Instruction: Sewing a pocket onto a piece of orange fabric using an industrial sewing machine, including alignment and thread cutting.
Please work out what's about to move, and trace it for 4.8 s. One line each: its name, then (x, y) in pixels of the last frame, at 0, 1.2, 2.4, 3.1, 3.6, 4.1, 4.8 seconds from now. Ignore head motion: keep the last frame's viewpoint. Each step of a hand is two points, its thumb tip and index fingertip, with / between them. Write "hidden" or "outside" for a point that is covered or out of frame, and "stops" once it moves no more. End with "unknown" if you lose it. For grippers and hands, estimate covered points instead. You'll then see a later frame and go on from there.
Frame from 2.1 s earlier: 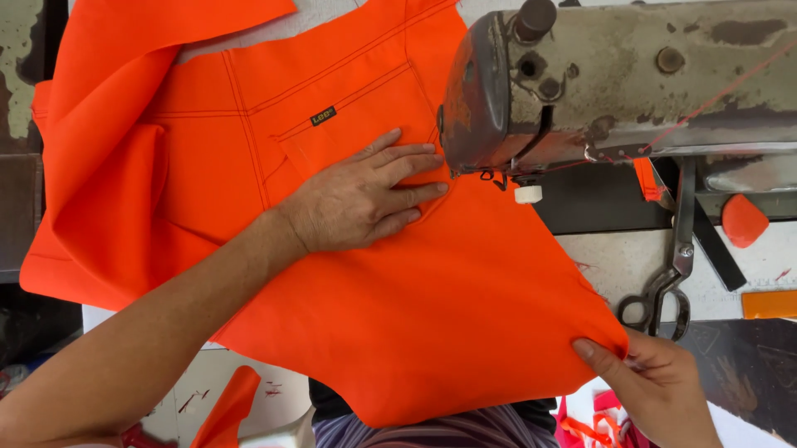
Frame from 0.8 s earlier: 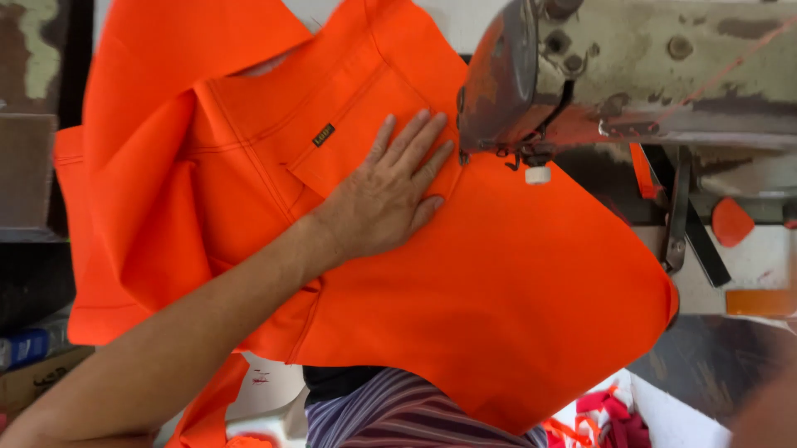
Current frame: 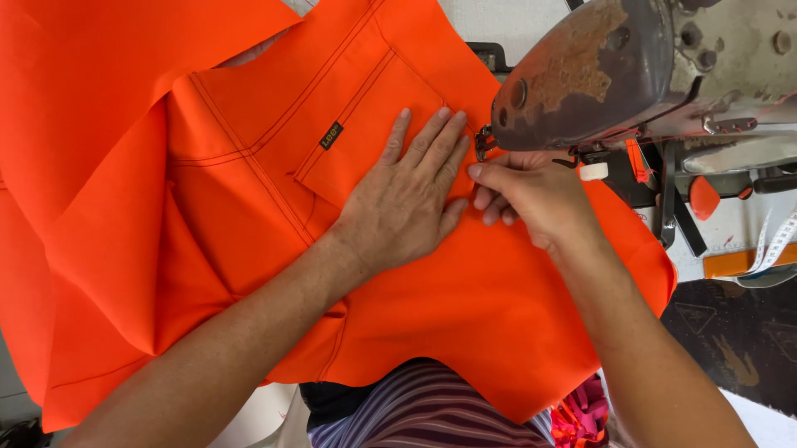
orange fabric garment with pocket: (367, 218) (390, 218) (399, 238) (388, 209) (386, 224) (418, 230) (426, 231)
left hand: (469, 202)/(469, 134) (474, 207)/(486, 177) (467, 229)/(459, 211) (479, 188)/(475, 185) (468, 190)/(459, 199) (480, 189)/(473, 182) (492, 186)/(484, 187)
right hand: (473, 166)/(475, 184) (511, 202)/(488, 177) (498, 214)/(489, 204) (502, 243)/(488, 211) (503, 170)/(487, 168) (504, 163)/(505, 171) (512, 163)/(520, 177)

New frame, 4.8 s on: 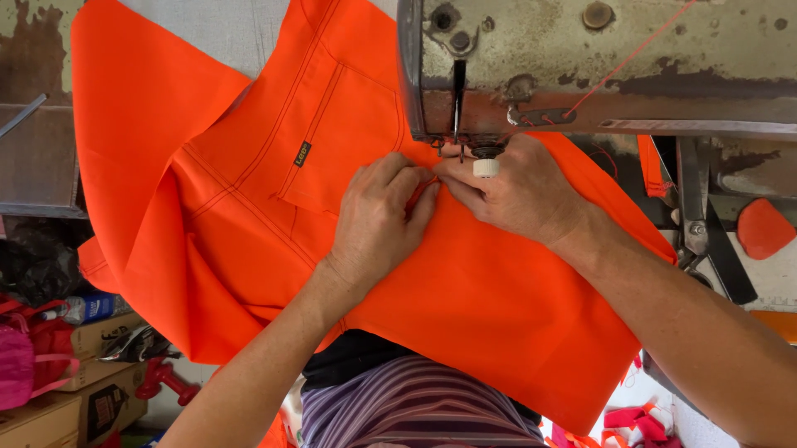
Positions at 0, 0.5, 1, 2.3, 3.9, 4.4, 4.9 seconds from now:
orange fabric garment with pocket: (351, 214) (341, 215) (339, 217) (334, 202) (335, 195) (341, 189) (342, 195)
left hand: (432, 181)/(428, 181) (426, 185)/(425, 183) (414, 186)/(416, 189) (401, 239)/(427, 189) (408, 210)/(429, 158) stops
right hand: (445, 159)/(453, 174) (445, 168)/(445, 178) (453, 171)/(455, 180) (438, 211)/(435, 181) unknown

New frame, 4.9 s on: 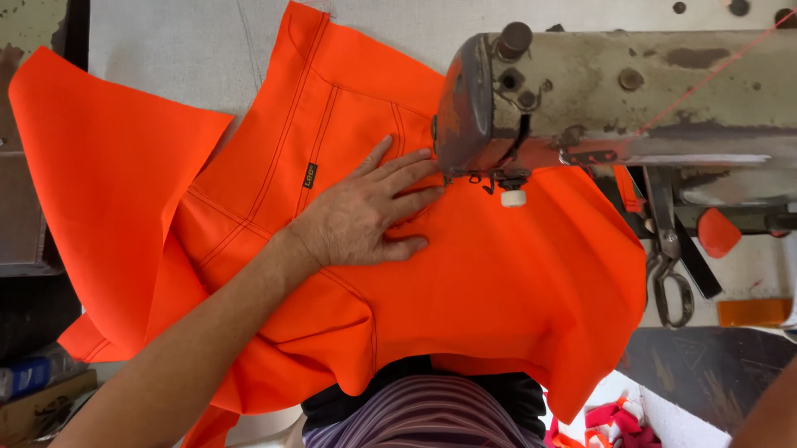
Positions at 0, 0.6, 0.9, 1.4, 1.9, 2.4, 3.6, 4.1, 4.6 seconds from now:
orange fabric garment with pocket: (357, 230) (396, 261) (403, 255) (428, 232) (426, 227) (429, 226) (420, 232) (418, 230) (410, 230)
left hand: (427, 241)/(439, 192) (438, 253)/(442, 197) (445, 256)/(442, 195) (399, 199)/(395, 190) (429, 226)/(419, 220) (424, 227)/(424, 227) (384, 250)/(394, 237) (394, 229)/(387, 240) (376, 240)/(371, 237)

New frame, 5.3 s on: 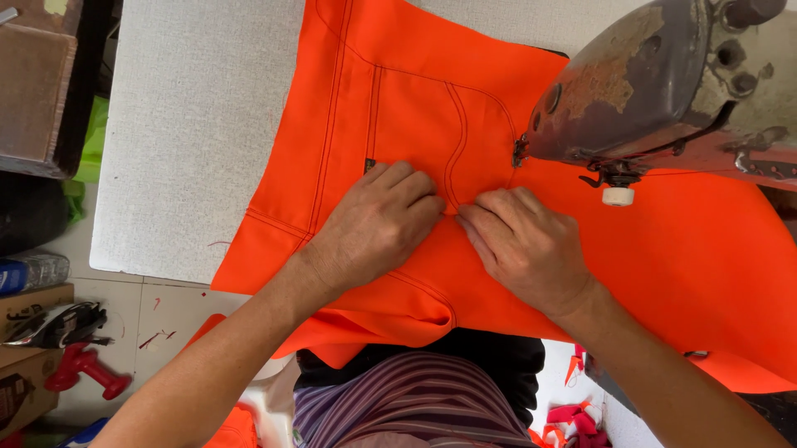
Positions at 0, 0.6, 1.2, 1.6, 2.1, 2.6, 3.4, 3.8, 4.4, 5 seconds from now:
orange fabric garment with pocket: (476, 212) (488, 204) (481, 202) (482, 201) (479, 203) (482, 202) (490, 202) (511, 213) (522, 227) (499, 232)
left hand: (442, 205)/(434, 211) (482, 189)/(495, 135) (485, 193)/(492, 134) (489, 198)/(508, 147) (489, 202)/(504, 149) (488, 196)/(509, 149) (464, 207)/(498, 194) (474, 219)/(506, 201) (459, 219)/(478, 167) (420, 203)/(409, 220)
right hand: (467, 211)/(470, 213) (473, 269)/(472, 226) (512, 187)/(498, 188) (550, 193)/(526, 176) (524, 191)/(495, 185) (497, 214)/(494, 200) (498, 252)/(492, 216) (519, 255)/(539, 202) (500, 269)/(501, 227) (482, 241)/(480, 234)

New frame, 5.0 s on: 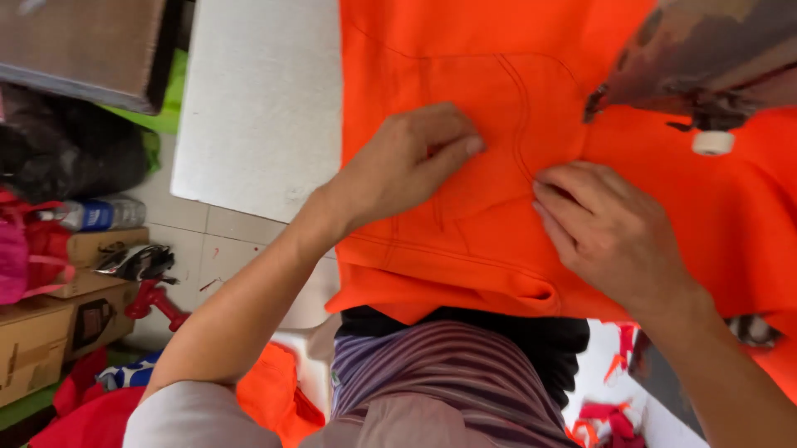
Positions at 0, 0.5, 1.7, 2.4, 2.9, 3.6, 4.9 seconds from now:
orange fabric garment with pocket: (560, 180) (564, 177) (576, 179) (564, 173) (562, 172) (565, 174) (577, 168)
left hand: (480, 142)/(465, 162) (512, 194)/(497, 184) (546, 168)/(562, 158) (525, 168)/(559, 165) (527, 162)/(559, 162) (540, 167)/(563, 158) (546, 169)/(562, 162)
right hand: (540, 192)/(537, 185) (540, 185)/(535, 183) (532, 238)/(526, 201) (582, 133)/(581, 167) (586, 138)/(575, 172) (590, 157)/(584, 135) (588, 167)/(570, 171)

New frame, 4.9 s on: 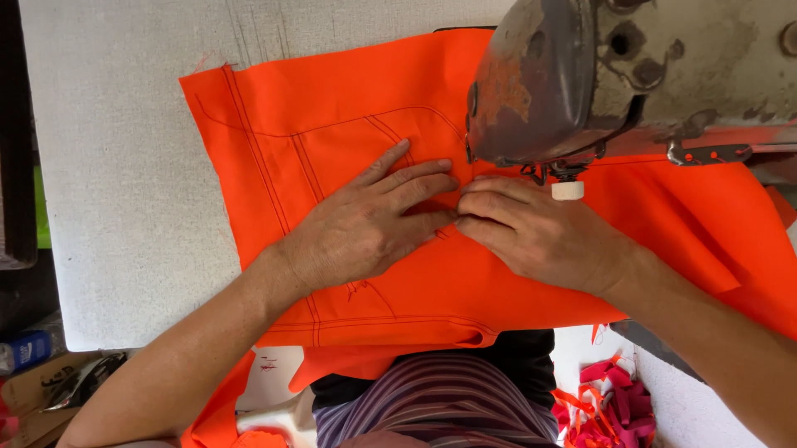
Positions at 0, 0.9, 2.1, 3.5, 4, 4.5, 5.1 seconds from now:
orange fabric garment with pocket: (467, 218) (472, 218) (475, 213) (470, 202) (467, 202) (463, 211) (442, 217)
left hand: (437, 228)/(452, 214) (432, 238)/(465, 213) (435, 221)/(464, 196) (440, 191)/(468, 162) (443, 187)/(466, 154) (443, 186)/(459, 151) (440, 199)/(445, 133)
right hand: (477, 215)/(463, 220) (479, 249)/(471, 213) (496, 295)/(525, 239) unknown

